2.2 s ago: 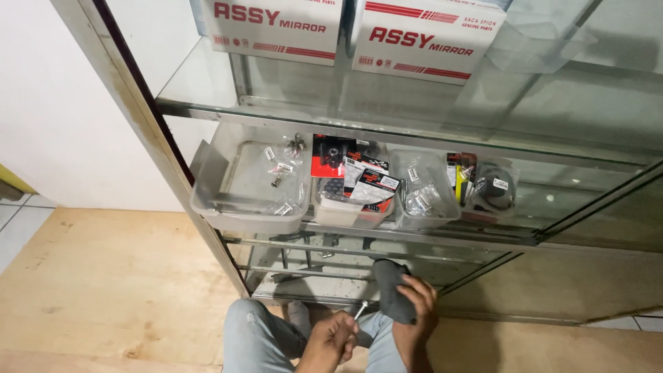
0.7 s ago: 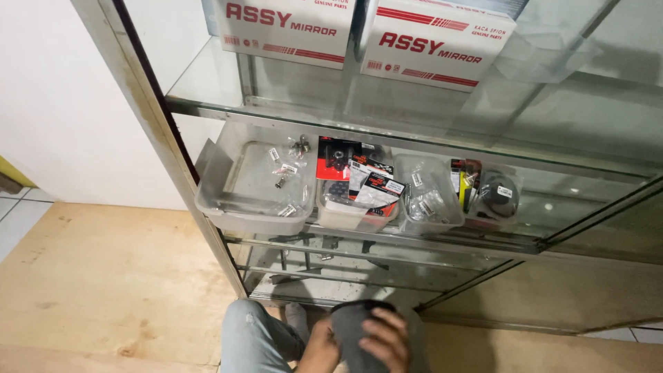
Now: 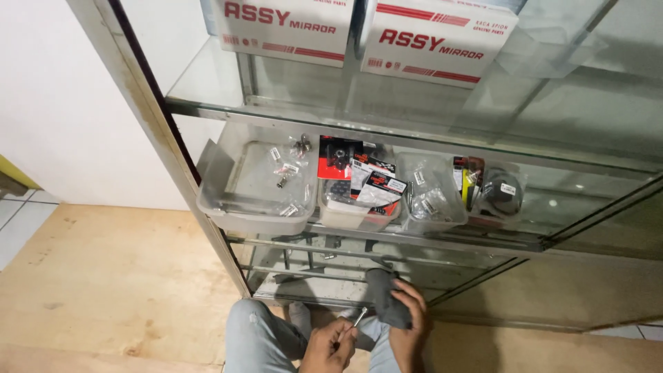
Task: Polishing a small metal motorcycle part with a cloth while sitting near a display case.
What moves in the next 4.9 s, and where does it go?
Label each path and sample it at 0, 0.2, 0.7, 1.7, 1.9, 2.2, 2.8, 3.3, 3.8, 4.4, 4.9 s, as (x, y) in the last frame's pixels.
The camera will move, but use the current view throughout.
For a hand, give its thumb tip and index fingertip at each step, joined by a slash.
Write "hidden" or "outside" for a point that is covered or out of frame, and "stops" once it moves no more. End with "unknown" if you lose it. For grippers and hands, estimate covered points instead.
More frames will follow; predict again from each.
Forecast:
gray cloth with yellow trim: (386, 297) (362, 330) (351, 333) (354, 333) (376, 304) (361, 337) (374, 331) (370, 322) (403, 296) (363, 330) (365, 314)
long silver bolt: (358, 318) hidden hidden hidden (359, 324) (354, 329) (347, 337) (319, 302) (367, 339) (383, 324) (403, 306)
left hand: (354, 332)/(349, 342) (342, 338)/(340, 320) (349, 330)/(338, 319) (346, 321)/(354, 320) (352, 330)/(346, 345) (342, 328)/(350, 336) (347, 338)/(344, 336) (327, 313)/(334, 312) (356, 348)/(357, 359) (342, 337)/(337, 345) (372, 310)/(385, 295)
right hand: (395, 306)/(396, 294) (375, 340)/(370, 331) (365, 346)/(360, 334) (363, 352)/(363, 340) (368, 317)/(381, 298) (369, 349)/(369, 333) (366, 339)/(373, 314) (366, 327)/(372, 311) (402, 303)/(411, 294) (366, 340)/(371, 330) (374, 301)/(376, 288)

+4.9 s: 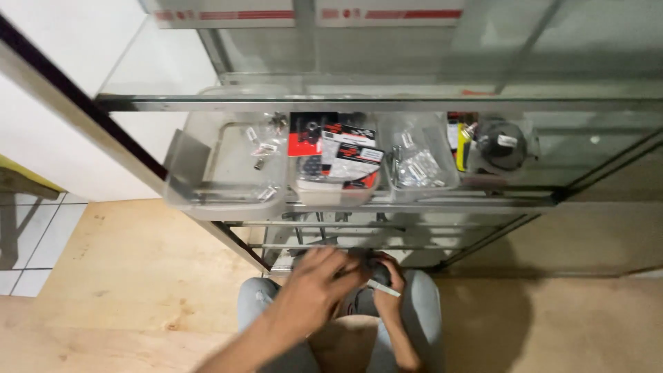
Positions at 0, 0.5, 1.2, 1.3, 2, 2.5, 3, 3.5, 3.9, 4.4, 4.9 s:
gray cloth with yellow trim: (368, 285) (367, 270) (367, 267) (371, 265) (370, 270) (369, 270) (364, 280) (371, 273) (364, 287) (367, 274) (379, 263)
long silver bolt: (381, 287) (387, 227) (393, 168) (394, 161) stops
small glass bulb with metal base: (260, 163) (260, 163) (260, 163) (260, 163) (255, 205) (249, 250) (312, 272) (308, 279) (344, 307) (331, 284) (331, 300)
left hand: (350, 292)/(362, 277) (419, 155)/(408, 154) (380, 193)/(391, 183) (322, 206)/(341, 173) (273, 149)/(272, 148) (250, 271)/(251, 248) (334, 274)/(319, 274) (310, 284)/(314, 281) (346, 317)/(337, 313) (331, 299)/(331, 305) (320, 307)/(324, 331)
right hand: (378, 271)/(377, 259) (367, 274)/(371, 258) (367, 269)/(371, 263) (372, 266)/(370, 259) (375, 267)/(372, 260) (377, 274)/(371, 263) (381, 271)/(365, 262) (378, 272)/(366, 258) (350, 307)/(360, 282) (356, 285)/(364, 267) (381, 271)/(391, 247)

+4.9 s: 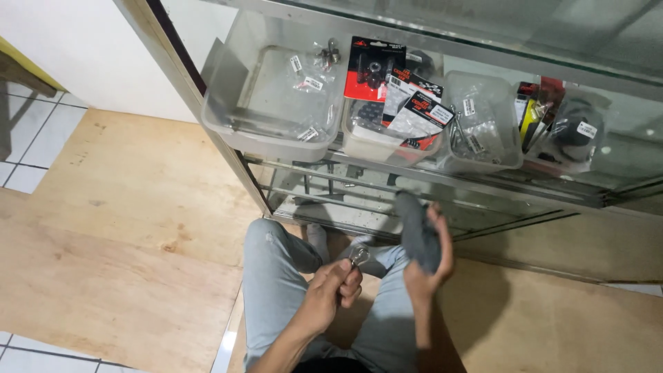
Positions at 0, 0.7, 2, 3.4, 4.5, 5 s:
gray cloth with yellow trim: (416, 231) (361, 291) (405, 243) (397, 244) (366, 299) (369, 282)
small glass bulb with metal base: (357, 258) hidden (352, 271) (355, 271) hidden hidden
left hand: (346, 262)/(347, 286) (365, 284)/(358, 283) (337, 267)/(330, 292) (358, 284)/(344, 286) (342, 277)/(333, 291) (364, 299)/(356, 289)
right hand: (416, 239)/(434, 217) (364, 308)/(356, 298) (411, 240)/(418, 228) (395, 251)/(402, 239) (384, 311)/(378, 299) (370, 290)/(376, 278)

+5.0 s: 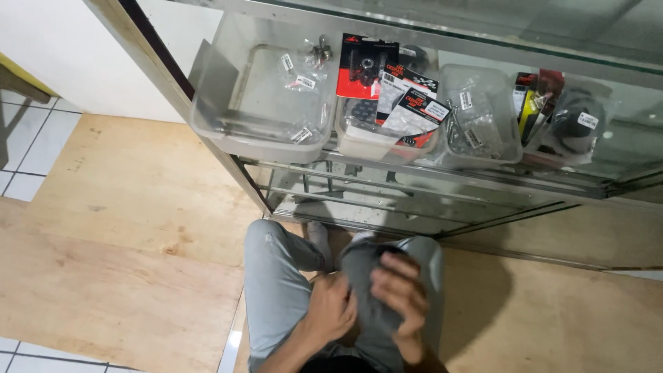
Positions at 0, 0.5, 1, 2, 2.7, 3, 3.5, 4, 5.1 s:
gray cloth with yellow trim: (368, 282) (381, 277) (368, 279) (369, 268) (386, 253) (365, 260) (369, 251) (377, 245) (376, 275)
small glass bulb with metal base: hidden (364, 282) hidden hidden (346, 273) (345, 272) (342, 277) (347, 282) (350, 275)
left hand: (364, 299)/(356, 289) (365, 295)/(351, 291) (341, 275)/(342, 286) (338, 281)/(339, 289) (348, 288)/(339, 291) (349, 287)/(334, 290) (328, 276)/(329, 299) (330, 280)/(327, 305) (349, 288)/(341, 289)
right hand: (369, 290)/(375, 278) (377, 279)/(386, 268) (357, 301)/(368, 282) (369, 281)/(372, 274) (398, 245)/(400, 236) (359, 265)/(368, 256) (358, 271)/(369, 261) (383, 255)/(385, 241) (379, 277)/(388, 265)

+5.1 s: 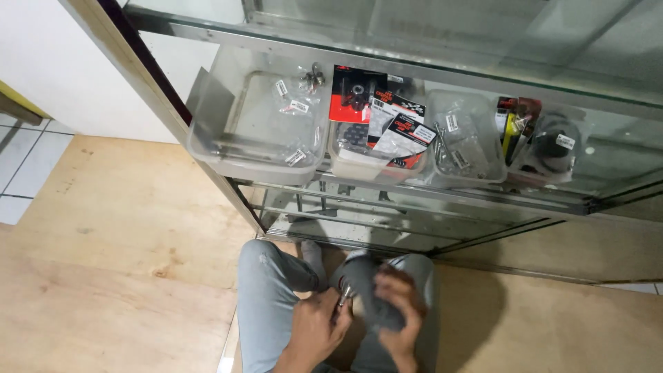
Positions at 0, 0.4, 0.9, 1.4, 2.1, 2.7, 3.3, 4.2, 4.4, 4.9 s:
gray cloth with yellow trim: (371, 292) (374, 289) (373, 306) (360, 311) (374, 278) (369, 293) (365, 297) (372, 294) (385, 280) (363, 310)
left hand: (345, 306)/(337, 308) (344, 307)/(334, 308) (333, 297)/(334, 315) (334, 297)/(337, 306) (339, 296)/(334, 313) (337, 295)/(339, 310) (347, 305)/(351, 308) (348, 318)/(346, 299) (351, 312)/(345, 303) (350, 308)/(346, 303)
right hand: (374, 295)/(382, 282) (378, 299)/(380, 277) (382, 309)/(389, 301) (371, 314)/(376, 304) (370, 303)/(375, 288) (383, 295)/(384, 284) (365, 313)/(372, 298) (371, 302)/(374, 290) (406, 276)/(405, 265) (378, 320)/(383, 309)

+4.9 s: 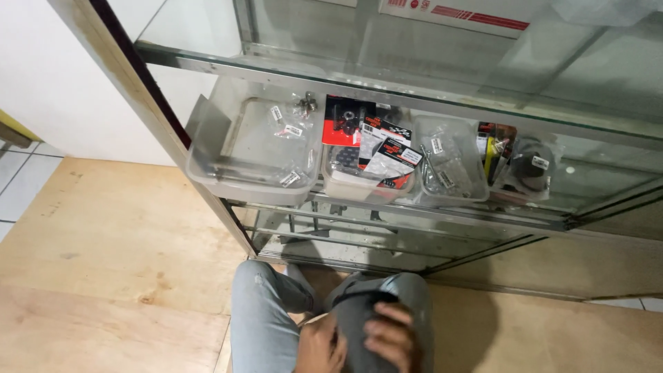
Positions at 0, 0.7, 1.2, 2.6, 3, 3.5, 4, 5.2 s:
gray cloth with yellow trim: (360, 327) (379, 287) (391, 268) (365, 313) (380, 304) (361, 321) (373, 309) (358, 319)
small glass bulb with metal base: (349, 312) (348, 308) (356, 265) hidden (353, 301) (353, 309) (352, 317) hidden
left hand: (347, 327)/(343, 322) (339, 313)/(338, 331) (348, 269)/(346, 288) (352, 307)/(345, 312) (355, 316)/(344, 319) (354, 330)/(345, 324) (352, 329)/(345, 322) (344, 318)/(348, 320)
right hand: (376, 338)/(381, 326) (383, 299)/(386, 286) (392, 278)/(395, 263) (381, 313)/(385, 303) (398, 309)/(398, 292) (379, 333)/(375, 317) (374, 315)/(373, 305) (376, 334)/(372, 325)

